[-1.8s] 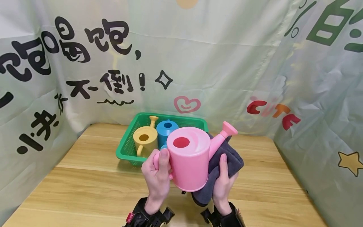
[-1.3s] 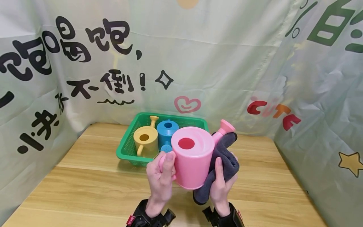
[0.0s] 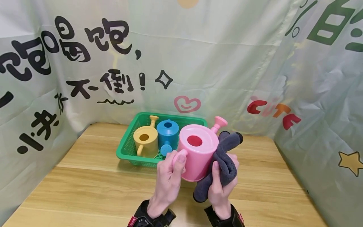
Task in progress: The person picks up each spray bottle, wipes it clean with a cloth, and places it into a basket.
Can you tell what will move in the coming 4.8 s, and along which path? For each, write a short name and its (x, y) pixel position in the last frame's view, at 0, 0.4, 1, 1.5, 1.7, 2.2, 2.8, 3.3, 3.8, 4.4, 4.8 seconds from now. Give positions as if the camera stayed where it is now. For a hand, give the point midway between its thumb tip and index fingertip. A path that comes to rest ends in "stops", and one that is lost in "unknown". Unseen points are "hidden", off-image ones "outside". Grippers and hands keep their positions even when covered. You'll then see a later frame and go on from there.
pink watering can: (197, 151) (195, 145) (196, 143) (197, 142) (197, 143) (196, 145) (196, 147) (195, 150) (195, 154) stops
dark gray cloth: (220, 164) (212, 167) (207, 170) (210, 171) (211, 169) (214, 169) (217, 168) (218, 168) (222, 167) stops
left hand: (188, 164) (191, 164) (196, 164) (196, 166) (195, 166) (194, 164) (190, 163) (184, 160) (183, 159) (187, 162) (187, 161)
right hand: (221, 157) (212, 161) (205, 164) (208, 164) (210, 162) (215, 160) (218, 159) (221, 157) (226, 153) stops

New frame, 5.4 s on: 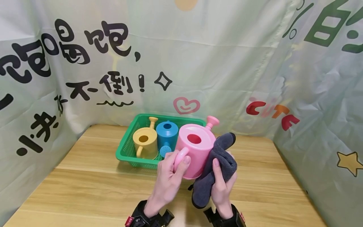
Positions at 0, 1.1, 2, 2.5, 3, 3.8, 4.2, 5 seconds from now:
right hand: (218, 154) (210, 161) (217, 157) (219, 154) (222, 153) stops

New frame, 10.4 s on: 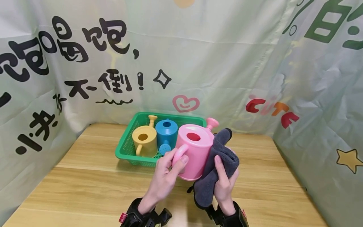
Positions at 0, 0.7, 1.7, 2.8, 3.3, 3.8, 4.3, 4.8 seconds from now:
right hand: (221, 150) (219, 151) (221, 152) (215, 156) (217, 153) (217, 154) (215, 155) (218, 154)

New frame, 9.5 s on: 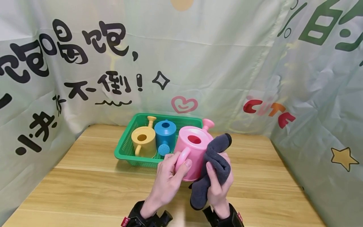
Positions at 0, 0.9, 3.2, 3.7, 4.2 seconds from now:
pink watering can: (194, 152) (197, 154) (193, 127) (195, 122) hidden
left hand: (193, 163) (193, 160) (186, 117) (187, 120) unknown
right hand: (212, 159) (227, 146) unknown

